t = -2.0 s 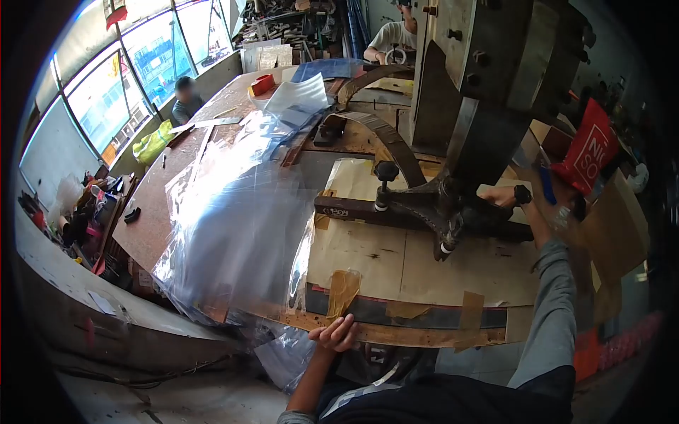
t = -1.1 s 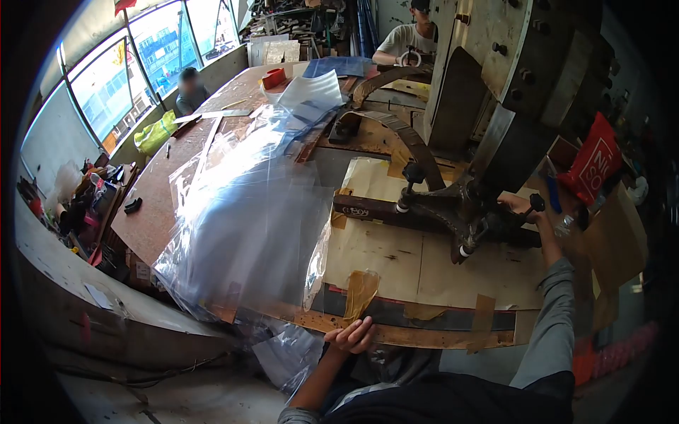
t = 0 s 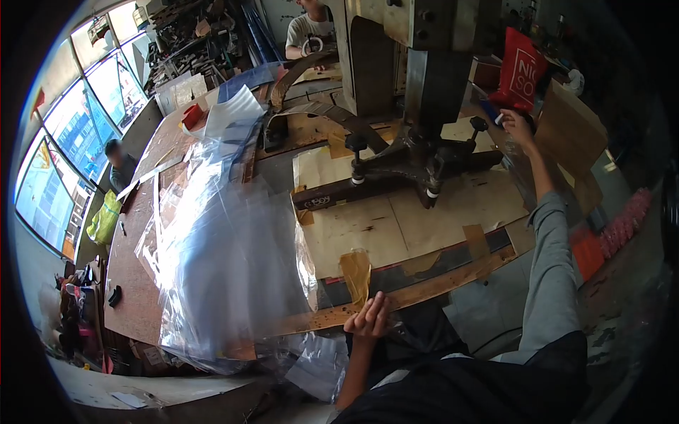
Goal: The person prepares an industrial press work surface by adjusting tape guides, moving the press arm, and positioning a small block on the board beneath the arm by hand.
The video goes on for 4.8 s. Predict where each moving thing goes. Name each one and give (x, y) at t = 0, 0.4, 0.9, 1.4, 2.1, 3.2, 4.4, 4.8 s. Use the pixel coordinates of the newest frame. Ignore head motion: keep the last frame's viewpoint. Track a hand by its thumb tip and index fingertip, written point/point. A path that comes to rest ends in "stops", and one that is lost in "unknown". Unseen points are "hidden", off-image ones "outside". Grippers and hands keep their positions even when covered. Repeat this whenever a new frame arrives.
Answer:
small white stick-shaped block: (499, 119) (492, 123) (490, 133) (510, 134) (502, 214) (491, 235) (464, 237) (453, 226)
clear plastic sheet: (401, 230) (401, 230) (401, 230) (401, 230) (401, 230) (425, 266) (418, 286) (419, 290)
left hand: (388, 309)/(386, 299) (389, 307)/(383, 299) (386, 306)/(383, 299) (387, 304)/(384, 299) (385, 301)/(384, 292) (383, 298)/(394, 278) (374, 292)/(376, 282) (363, 295)/(368, 286)
right hand: (503, 124)/(499, 111) (491, 126)/(489, 112) (489, 135)/(484, 124) (509, 139)/(506, 129) (511, 209)/(504, 210) (497, 236)/(491, 229) (470, 238)/(465, 231) (461, 227)/(457, 222)

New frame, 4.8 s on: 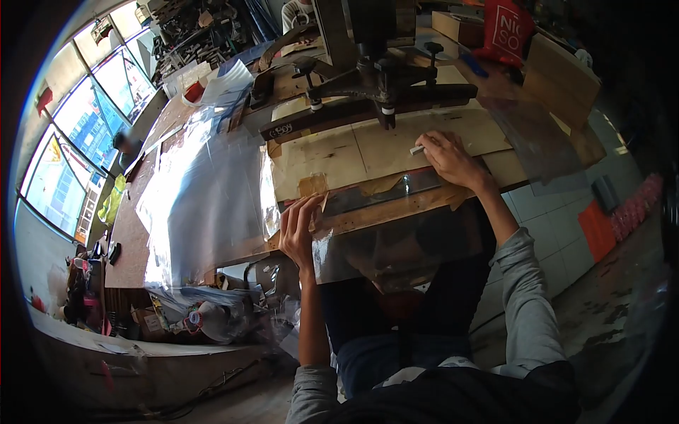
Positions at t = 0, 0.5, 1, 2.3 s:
small white stick-shaped block: (418, 149) (419, 140) (420, 127) hidden
clear plastic sheet: (390, 225) (393, 218) (384, 210) (384, 202)
left hand: (315, 212)/(317, 198) (324, 205)/(329, 194) (326, 204)/(328, 186) (326, 199)/(321, 180)
right hand: (427, 151)/(421, 145) (428, 143)/(423, 135) (428, 129)/(423, 122) (428, 120)/(423, 109)

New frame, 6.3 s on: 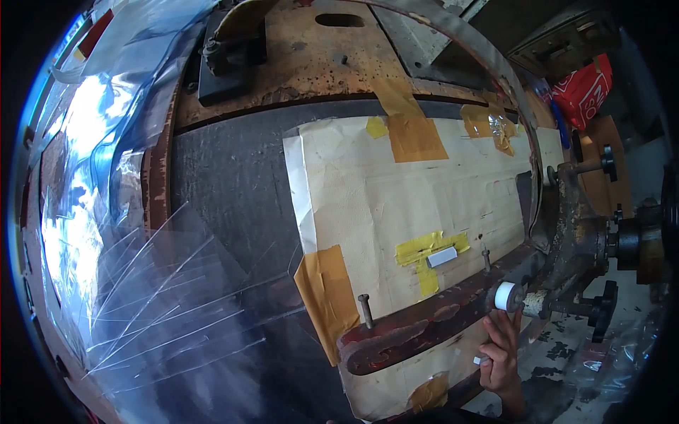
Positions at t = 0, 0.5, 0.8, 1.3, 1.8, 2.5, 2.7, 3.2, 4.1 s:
small white stick-shaped block: (480, 360) (476, 356) (477, 353) (478, 352) (480, 356) (505, 411) outside (435, 167) (419, 254)
right hand: (486, 357)/(484, 351) (484, 355)/(483, 349) (483, 356)/(486, 351) (483, 357)/(485, 349) (483, 359)/(491, 351) (521, 416)/(519, 403) outside (412, 406)/(413, 406) (434, 369)/(444, 338)

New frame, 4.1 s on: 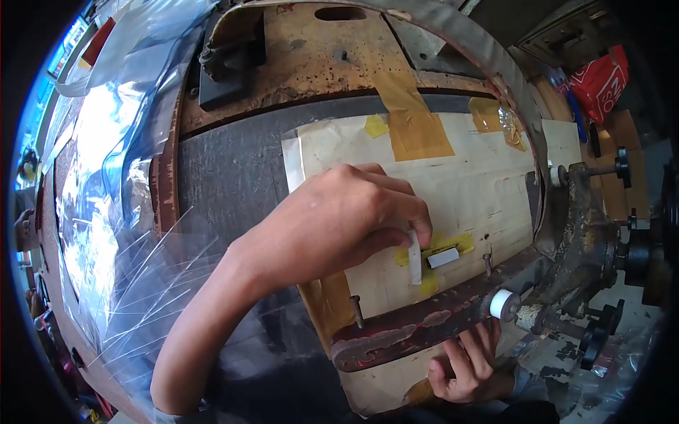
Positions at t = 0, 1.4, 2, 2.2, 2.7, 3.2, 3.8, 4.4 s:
small white stick-shaped block: (415, 258) (424, 268) (424, 266) (425, 265) (427, 267) (430, 277) hidden hidden
clear plastic sheet: (457, 352) (457, 352) (457, 352) (457, 352) (457, 352) (457, 352) (457, 352) (479, 346)
left hand: (401, 244)/(415, 236) (408, 251)/(422, 244) (401, 255)/(422, 243) (404, 264)/(425, 244) (417, 272)/(424, 247) (415, 275)/(427, 261) (407, 243)/(430, 232) (465, 415)/(476, 407)
right hand: (432, 367)/(444, 338) (434, 364)/(442, 346) (433, 364)/(440, 346) (433, 364)/(441, 346) (433, 364)/(441, 347) (435, 361)/(436, 338) (428, 361)/(444, 342) (487, 358)/(479, 341)

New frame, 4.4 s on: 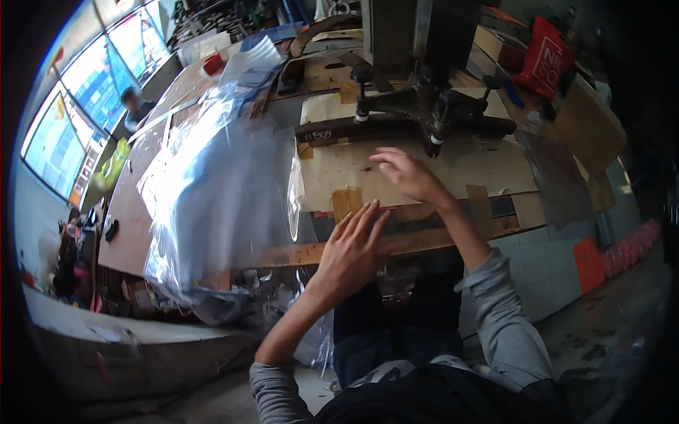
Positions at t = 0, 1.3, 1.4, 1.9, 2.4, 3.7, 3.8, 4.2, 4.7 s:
left hand: (386, 244)/(384, 212) (395, 287)/(397, 242) (396, 286)/(396, 241) (396, 280)/(395, 240) (397, 271)/(392, 238) (375, 274)/(362, 242) (376, 278)/(367, 246) (372, 261)/(366, 248) (373, 256)/(379, 242)
right hand: (382, 166)/(376, 160) (445, 216)/(453, 188) (444, 213)/(451, 185) (442, 208)/(450, 181) (442, 207)/(450, 181) (441, 207)/(450, 183) (442, 206)/(451, 183) (459, 245)/(468, 222) (475, 243)/(480, 222)

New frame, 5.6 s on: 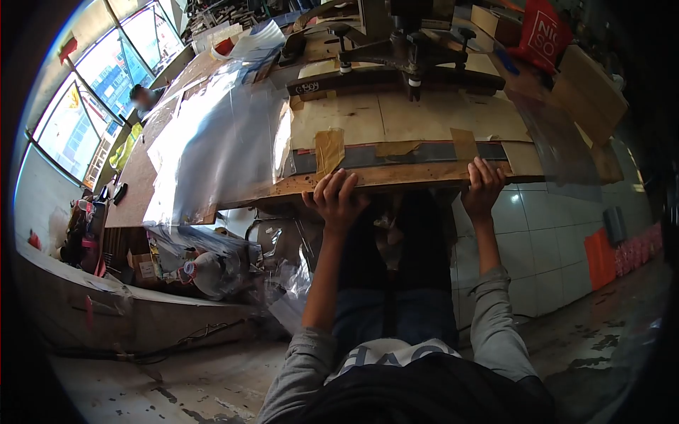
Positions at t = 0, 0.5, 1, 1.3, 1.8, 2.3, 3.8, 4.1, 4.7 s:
clear plastic sheet: (390, 142) (391, 142) (391, 142) (391, 142) (391, 140) (389, 140) (383, 161) (383, 187) (334, 261)
left hand: (366, 189)/(353, 176) (364, 189)/(353, 175) (354, 187)/(352, 177) (352, 187)/(352, 176) (352, 186)/(353, 176) (358, 188)/(354, 177) (309, 203)/(311, 198) (314, 223)/(312, 220) (204, 310)/(214, 301)
right hand: (463, 177)/(470, 164) (463, 179)/(471, 165) (461, 181)/(470, 165) (461, 181)/(471, 165) (460, 182)/(471, 166) (461, 183)/(470, 166) (446, 217)/(451, 206) (466, 235)/(471, 223) (506, 223)/(478, 218)

